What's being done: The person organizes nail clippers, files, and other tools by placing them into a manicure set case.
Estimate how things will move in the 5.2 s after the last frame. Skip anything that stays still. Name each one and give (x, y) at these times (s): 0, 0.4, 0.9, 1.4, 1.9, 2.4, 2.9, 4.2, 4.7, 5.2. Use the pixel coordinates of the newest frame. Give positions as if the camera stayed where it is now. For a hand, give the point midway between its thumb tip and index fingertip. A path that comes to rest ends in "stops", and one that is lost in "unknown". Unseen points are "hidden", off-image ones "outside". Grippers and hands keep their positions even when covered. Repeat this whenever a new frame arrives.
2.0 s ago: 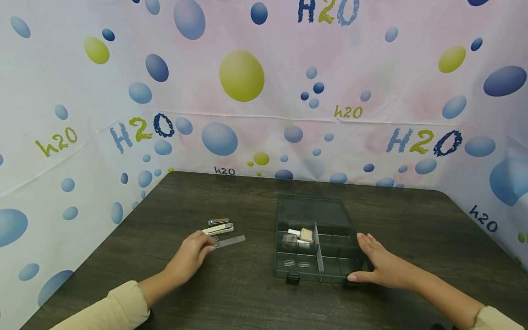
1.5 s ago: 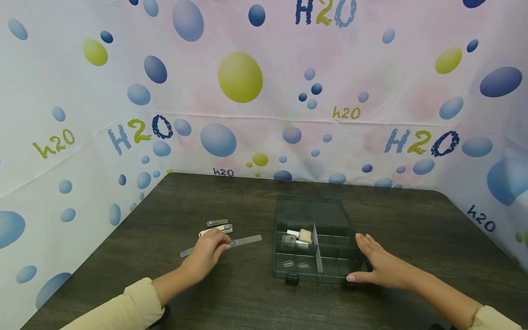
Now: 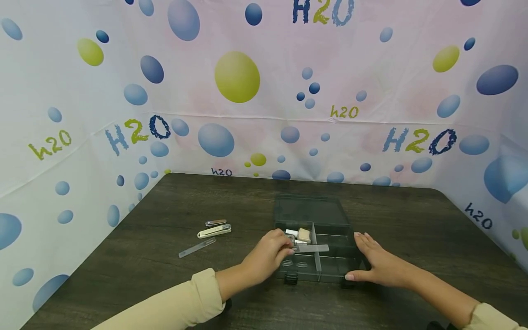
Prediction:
gray metal nail file: (309, 248) (322, 253) (335, 256) (338, 261) (336, 264) stops
left hand: (294, 252) (306, 254) (321, 256) (330, 261) (328, 261) (334, 255) (317, 241) (226, 246) (197, 246) (185, 255)

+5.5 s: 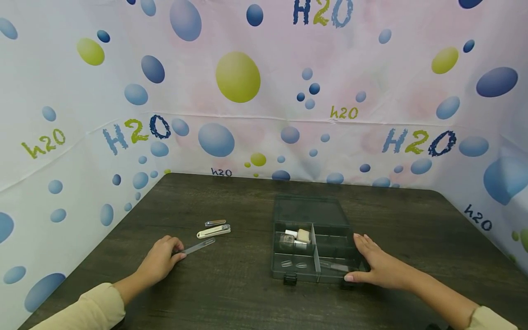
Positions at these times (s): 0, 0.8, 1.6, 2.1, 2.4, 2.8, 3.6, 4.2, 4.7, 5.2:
gray metal nail file: (196, 247) (196, 246) (206, 237) (219, 237) (228, 237) (238, 241) (264, 240) (283, 245) (305, 252) (321, 256)
left hand: (183, 257) (182, 253) (192, 244) (204, 243) (214, 244) (223, 246) (248, 246) (267, 249) (288, 253) (304, 257)

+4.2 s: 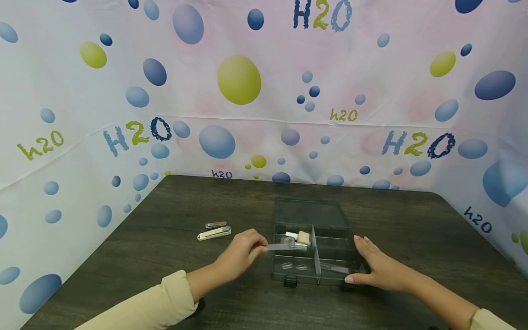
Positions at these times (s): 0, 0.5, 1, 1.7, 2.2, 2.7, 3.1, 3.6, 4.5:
gray metal nail file: (284, 247) (305, 253) (321, 257) (335, 263) (337, 268) (336, 269) stops
left hand: (267, 250) (289, 254) (305, 258) (323, 262) (331, 270) (328, 274) (334, 266) (321, 237) (269, 227)

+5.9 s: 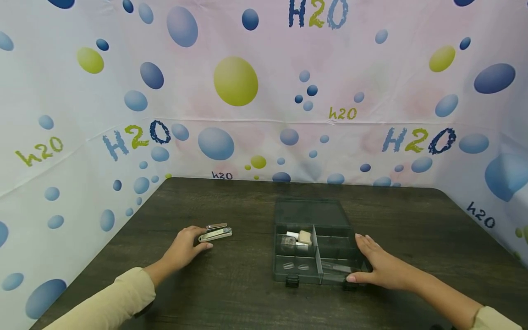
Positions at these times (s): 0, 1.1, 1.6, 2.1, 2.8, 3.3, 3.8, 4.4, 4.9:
large cream nail clipper: (215, 235) (216, 235) (216, 234) (216, 235) (227, 231) (242, 228) (256, 229) (285, 232) (304, 236)
left hand: (208, 239) (205, 242) (205, 241) (205, 240) (216, 234) (231, 232) (246, 234) (274, 236) (294, 238)

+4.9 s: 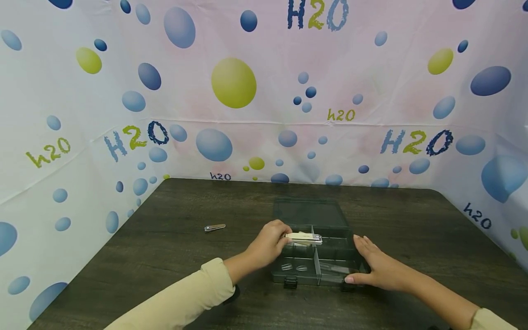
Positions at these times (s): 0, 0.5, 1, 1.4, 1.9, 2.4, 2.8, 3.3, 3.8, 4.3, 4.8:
large cream nail clipper: (303, 237) (319, 240) (329, 238) (330, 241) (332, 248) stops
left hand: (293, 240) (309, 240) (319, 239) (323, 243) (323, 247) (325, 239) (316, 221) (282, 213) (247, 213) (217, 218) (207, 229)

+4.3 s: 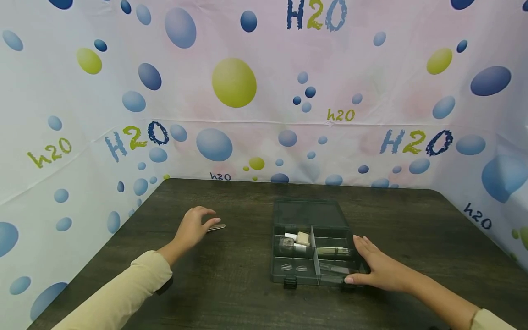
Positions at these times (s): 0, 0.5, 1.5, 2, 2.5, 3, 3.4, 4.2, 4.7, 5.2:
small metal nail clipper: (216, 227) (215, 227) (215, 229) (220, 223) (227, 219) (242, 219) (261, 222) (298, 221) (328, 221) (335, 219)
left hand: (216, 218) (206, 229) (206, 233) (211, 225) (219, 221) (233, 221) (251, 224) (288, 224) (316, 223) (328, 220)

